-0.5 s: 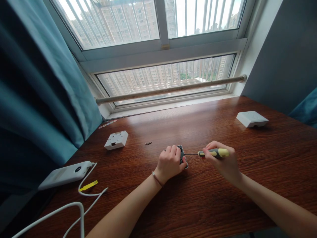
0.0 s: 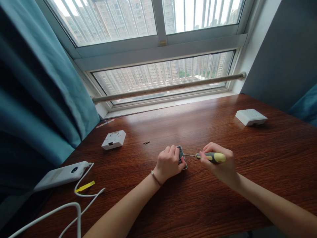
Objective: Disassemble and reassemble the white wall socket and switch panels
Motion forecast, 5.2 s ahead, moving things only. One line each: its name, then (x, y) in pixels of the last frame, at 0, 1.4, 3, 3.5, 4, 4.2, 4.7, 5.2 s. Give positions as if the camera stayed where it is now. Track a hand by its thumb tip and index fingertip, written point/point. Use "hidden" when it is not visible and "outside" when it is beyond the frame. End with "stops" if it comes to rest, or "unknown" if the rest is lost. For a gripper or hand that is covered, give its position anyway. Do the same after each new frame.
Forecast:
yellow and gray screwdriver: (205, 157) (220, 152) (200, 125) (210, 133) stops
dark gray switch mechanism base: (180, 157) (168, 145) hidden hidden (170, 140) (171, 138) (167, 139) (169, 140)
white square switch frame: (184, 160) (171, 147) (170, 132) (171, 138) (172, 137) (173, 135) (169, 138) (171, 138)
left hand: (182, 158)/(178, 156) (168, 135)/(165, 141) (165, 124)/(173, 125) unknown
right hand: (201, 154)/(204, 158) (204, 149)/(206, 152) (200, 126)/(201, 125) (174, 147)/(171, 137) (177, 144)/(171, 137) (179, 141)/(173, 133) (177, 145)/(170, 147) (179, 148)/(173, 147)

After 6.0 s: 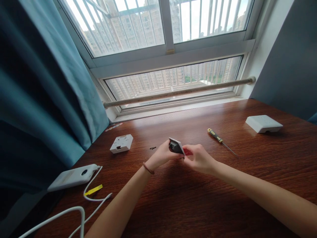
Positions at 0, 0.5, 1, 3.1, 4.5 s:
white square switch frame: (178, 145) (180, 146) (180, 147) (179, 147) (188, 153)
right hand: (186, 158)/(181, 157) (187, 159)/(181, 157) (185, 162)/(182, 160) (187, 161)/(181, 158) (191, 155)/(186, 154)

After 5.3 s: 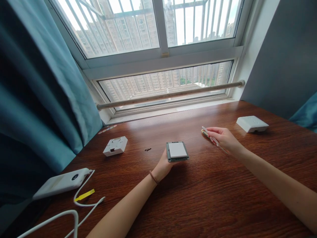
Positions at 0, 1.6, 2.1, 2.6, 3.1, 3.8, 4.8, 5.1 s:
yellow and gray screwdriver: (214, 141) (214, 141) (214, 141) (214, 141) (214, 141) (210, 138) (214, 163) (213, 152)
dark gray switch mechanism base: (177, 152) (182, 154) (183, 159) (183, 158) (181, 160) (178, 151) (176, 152) (176, 152)
white square switch frame: (211, 136) (234, 139) stops
white switch rocker cover: (181, 149) (186, 149) (188, 158) (186, 157) (186, 157) (182, 149) (179, 149) (180, 151)
white switch rocker cover: (173, 150) (178, 150) (181, 157) (181, 156) (182, 154) (174, 149) (171, 149) (171, 150)
left hand: (183, 159)/(177, 145) (188, 164)/(180, 144) (188, 168)/(185, 152) (188, 167)/(188, 156) (185, 158)/(185, 152) (180, 158)/(178, 145) (174, 158)/(176, 144) (173, 161)/(176, 144)
right hand: (208, 133)/(204, 132) (186, 174)/(176, 170) (187, 171)/(183, 150) (187, 167)/(183, 156) (189, 168)/(181, 153) (205, 138)/(208, 137) (207, 163)/(205, 161) (207, 150)/(208, 153)

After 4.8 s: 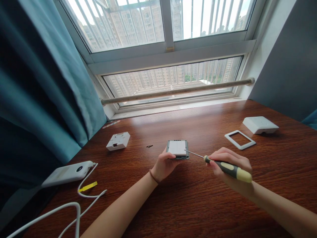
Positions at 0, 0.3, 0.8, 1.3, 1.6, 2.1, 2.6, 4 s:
yellow and gray screwdriver: (218, 165) (217, 153) (214, 148) (218, 150) (223, 148) (218, 144) (216, 166) (197, 182)
dark gray switch mechanism base: (177, 150) (178, 150) (178, 151) (180, 150) (187, 158) (187, 158) (178, 152) (182, 160)
white switch rocker cover: (181, 147) (182, 149) (183, 150) (186, 150) (193, 157) (192, 159) (181, 147) (187, 156)
white switch rocker cover: (173, 147) (173, 148) (176, 152) (177, 150) (183, 154) (187, 158) (173, 147) (178, 156)
left hand: (176, 156)/(178, 142) (174, 160)/(178, 142) (180, 162)/(173, 141) (182, 161)/(176, 140) (187, 166)/(189, 150) (193, 170)/(191, 151) (176, 153)/(179, 147) (179, 159)/(181, 154)
right hand: (210, 164)/(208, 162) (211, 151)/(212, 154) (211, 145)/(212, 148) (212, 149)/(212, 153) (218, 143)/(222, 154) (214, 137)/(222, 143) (210, 166)/(208, 163) (194, 187)/(198, 191)

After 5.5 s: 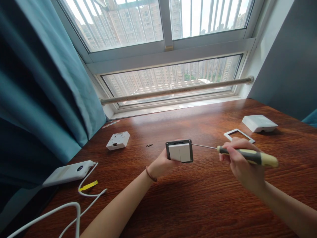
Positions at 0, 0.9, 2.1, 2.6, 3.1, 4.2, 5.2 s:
yellow and gray screwdriver: (232, 152) (220, 148) (214, 143) (204, 154) (238, 128) hidden (208, 144)
white switch rocker cover: (185, 153) (182, 150) (182, 148) (187, 151) (229, 134) hidden (240, 135)
left hand: (183, 165)/(184, 145) (182, 155)/(180, 142) (182, 150)/(182, 142) (189, 154)/(186, 145) (171, 143)/(181, 144) stops
right hand: (226, 149)/(228, 153) (218, 145)/(221, 151) (217, 137)/(218, 141) (188, 152)/(192, 152) (230, 133)/(235, 132) unknown

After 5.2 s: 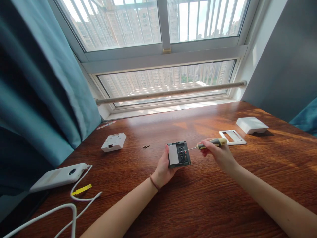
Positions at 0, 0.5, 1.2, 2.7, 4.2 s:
yellow and gray screwdriver: (204, 145) (199, 153) (185, 155) (238, 128) (205, 150)
white switch rocker cover: (173, 154) (172, 155) (172, 154) (227, 137) (228, 137)
left hand: (169, 146)/(181, 146) (169, 146)/(182, 148) (168, 146)/(175, 145) (168, 145)/(175, 147) (176, 150)/(175, 147)
right hand: (203, 142)/(201, 147) (199, 149)/(198, 152) (174, 158)/(178, 160) (230, 132)/(233, 133) (199, 147)/(199, 143)

